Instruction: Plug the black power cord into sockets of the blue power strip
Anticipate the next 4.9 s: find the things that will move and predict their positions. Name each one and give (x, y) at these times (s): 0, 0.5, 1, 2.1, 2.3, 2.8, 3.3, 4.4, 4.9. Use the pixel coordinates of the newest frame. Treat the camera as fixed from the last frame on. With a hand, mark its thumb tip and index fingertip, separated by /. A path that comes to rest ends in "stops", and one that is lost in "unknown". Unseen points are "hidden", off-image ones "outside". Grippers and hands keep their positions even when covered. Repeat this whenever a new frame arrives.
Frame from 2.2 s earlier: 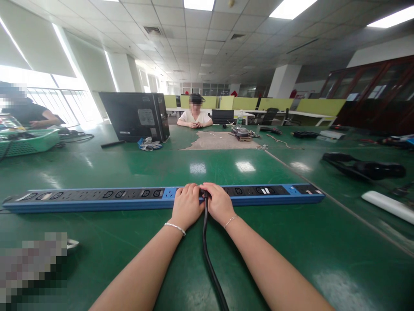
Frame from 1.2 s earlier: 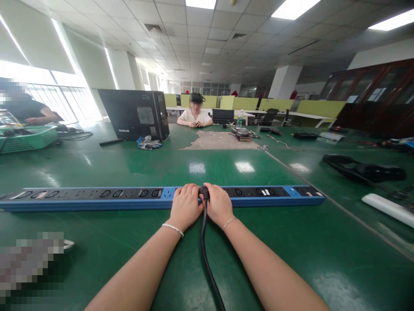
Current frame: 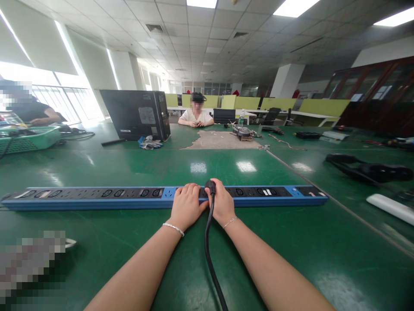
black power cord with plug: (211, 187) (241, 184) (248, 184) (252, 185) (251, 187) (254, 191) stops
right hand: (209, 188)/(210, 180) (243, 179)/(237, 179) (250, 181)/(244, 180) (252, 186)/(247, 183) (253, 188)/(248, 186) (250, 191)/(246, 185) (250, 191)/(248, 185) stops

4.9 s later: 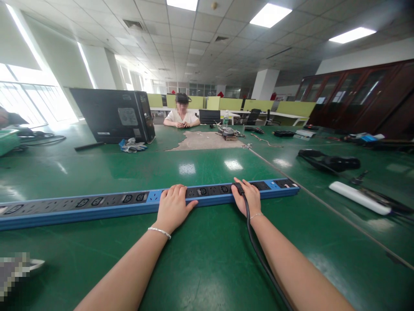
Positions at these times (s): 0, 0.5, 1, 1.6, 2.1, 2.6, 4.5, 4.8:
black power cord with plug: (239, 187) (239, 187) (245, 181) (271, 181) (269, 182) (270, 184) hidden (279, 180)
right hand: (234, 186)/(234, 179) (234, 185)/(233, 181) (242, 180)/(239, 176) (267, 178)/(262, 177) (263, 180)/(260, 177) (263, 183)/(262, 178) unknown

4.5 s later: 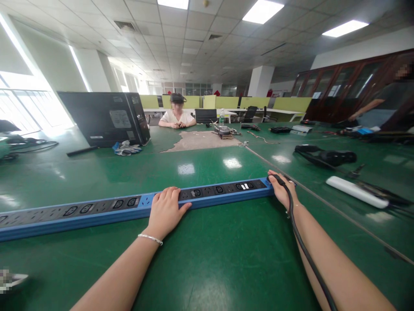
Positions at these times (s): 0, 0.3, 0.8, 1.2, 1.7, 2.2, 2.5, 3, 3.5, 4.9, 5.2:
black power cord with plug: hidden (275, 178) (274, 177) (275, 179) (275, 182) (274, 181) (275, 181) (284, 175) (266, 179) stops

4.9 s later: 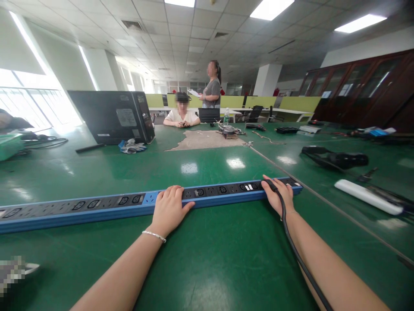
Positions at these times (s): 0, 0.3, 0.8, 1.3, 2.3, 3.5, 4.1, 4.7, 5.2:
black power cord with plug: (270, 185) (271, 184) (272, 183) (240, 183) (238, 189) (237, 188) (239, 185) (210, 191) (192, 194)
left hand: (192, 201)/(185, 190) (192, 201)/(184, 190) (192, 202)/(184, 190) (192, 202)/(185, 190) (192, 201)/(185, 190) (192, 202)/(185, 190) (192, 201)/(185, 190) (192, 202)/(185, 190) (185, 199)/(193, 185)
right hand: (264, 182)/(263, 178) (265, 182)/(262, 178) (270, 178)/(266, 176) (234, 182)/(231, 180) (233, 187)/(234, 180) (233, 188)/(234, 181) (236, 185)/(234, 181) (206, 190)/(206, 188) (187, 191)/(190, 188)

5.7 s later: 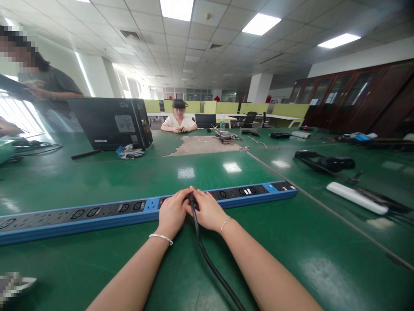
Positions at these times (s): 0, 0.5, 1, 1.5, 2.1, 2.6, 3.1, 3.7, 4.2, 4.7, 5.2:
black power cord with plug: (192, 200) (190, 199) (189, 200) (189, 200) (191, 204) (191, 203) (191, 203) (191, 200) (191, 200) (190, 199) (185, 193)
right hand: (189, 207)/(189, 188) (196, 210)/(191, 190) (198, 207)/(190, 191) (199, 207)/(190, 192) (196, 204)/(189, 195) (199, 204)/(191, 195) (199, 202)/(193, 195) (199, 200)/(195, 192) stops

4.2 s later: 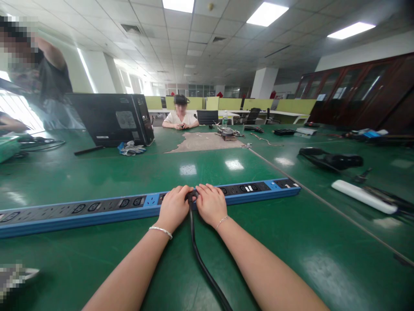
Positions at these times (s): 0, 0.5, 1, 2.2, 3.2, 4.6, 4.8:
black power cord with plug: (191, 196) (190, 195) (185, 189) (147, 196) (149, 198) (116, 192) (109, 198)
left hand: (191, 197)/(192, 193) (192, 197)/(192, 193) (187, 192)/(186, 185) (150, 198)/(149, 191) (155, 199)/(154, 192) (121, 196)/(119, 187) (109, 197)/(108, 189)

